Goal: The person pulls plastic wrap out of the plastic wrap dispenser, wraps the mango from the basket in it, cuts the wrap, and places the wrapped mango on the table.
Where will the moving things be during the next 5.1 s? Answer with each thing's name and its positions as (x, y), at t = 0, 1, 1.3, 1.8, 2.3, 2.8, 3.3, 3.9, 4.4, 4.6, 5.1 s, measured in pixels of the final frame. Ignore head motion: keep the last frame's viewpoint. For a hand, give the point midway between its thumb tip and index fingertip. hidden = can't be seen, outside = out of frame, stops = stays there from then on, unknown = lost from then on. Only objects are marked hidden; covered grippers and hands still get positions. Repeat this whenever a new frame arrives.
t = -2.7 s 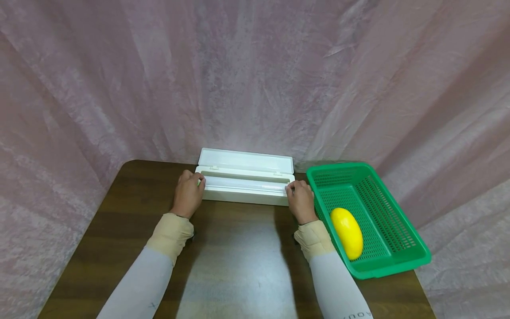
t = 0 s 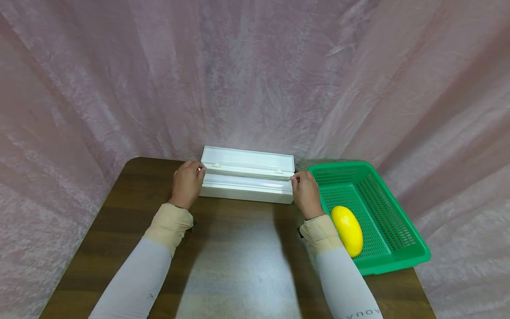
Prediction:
clear plastic wrap: (247, 179) (248, 176) (248, 175) (249, 174) (249, 174) (248, 173) (248, 171) stops
left hand: (203, 169) (202, 165) (201, 163) (200, 161) (199, 161) (198, 160) (196, 158) (196, 156) (195, 154) stops
right hand: (290, 178) (293, 174) (294, 172) (295, 169) (297, 166) (299, 165) (300, 164) (302, 161) (303, 160) stops

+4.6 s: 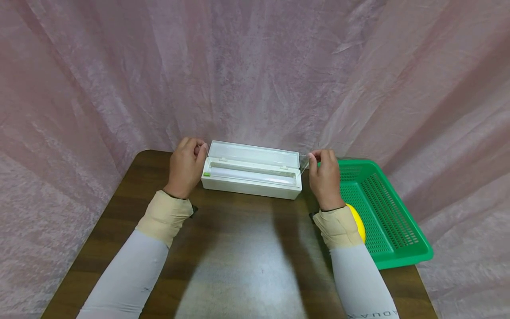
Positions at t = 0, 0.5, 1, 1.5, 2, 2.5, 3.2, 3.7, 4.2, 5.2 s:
clear plastic wrap: (255, 162) (255, 162) (256, 161) (256, 162) (255, 171) (253, 178) (252, 190) (252, 202) (251, 211) (248, 214)
left hand: (203, 147) (202, 144) (201, 142) (200, 142) (196, 154) (194, 170) (192, 203) (193, 223) unknown
right hand: (308, 155) (310, 154) (312, 153) (313, 153) (313, 166) (313, 181) (312, 209) (307, 228) (300, 243) (288, 252)

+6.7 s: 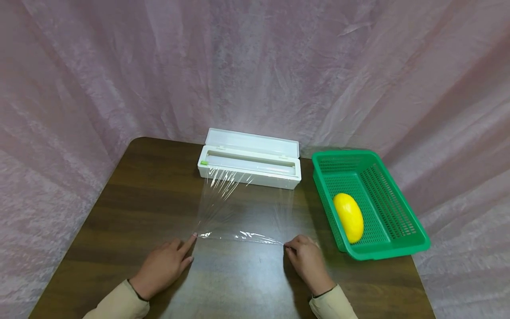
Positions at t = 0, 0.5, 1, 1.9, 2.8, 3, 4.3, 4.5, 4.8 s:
left hand: (193, 246) (193, 248) (192, 249) (190, 251) (189, 237) (191, 232) stops
right hand: (284, 247) (284, 254) (285, 256) (284, 263) (301, 249) (308, 243) (344, 213) (347, 211) (349, 209)

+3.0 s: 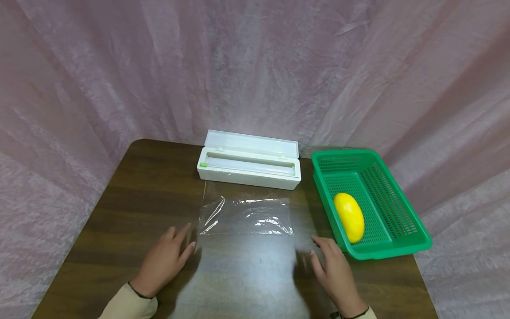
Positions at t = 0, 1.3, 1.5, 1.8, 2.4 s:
right hand: (309, 244) (344, 213) (347, 211) (349, 209) (349, 204)

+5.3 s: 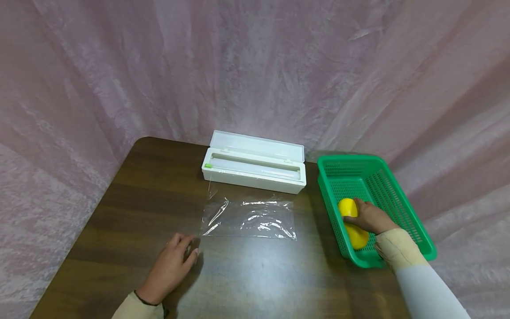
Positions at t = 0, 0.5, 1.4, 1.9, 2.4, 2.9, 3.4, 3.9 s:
yellow mango: (354, 223) (355, 224) (358, 218) (358, 210) (355, 203) (349, 197) (339, 197) (327, 201)
right hand: (346, 209) (346, 210) (350, 204) (353, 197) (350, 193) (345, 190) (335, 192) (326, 197)

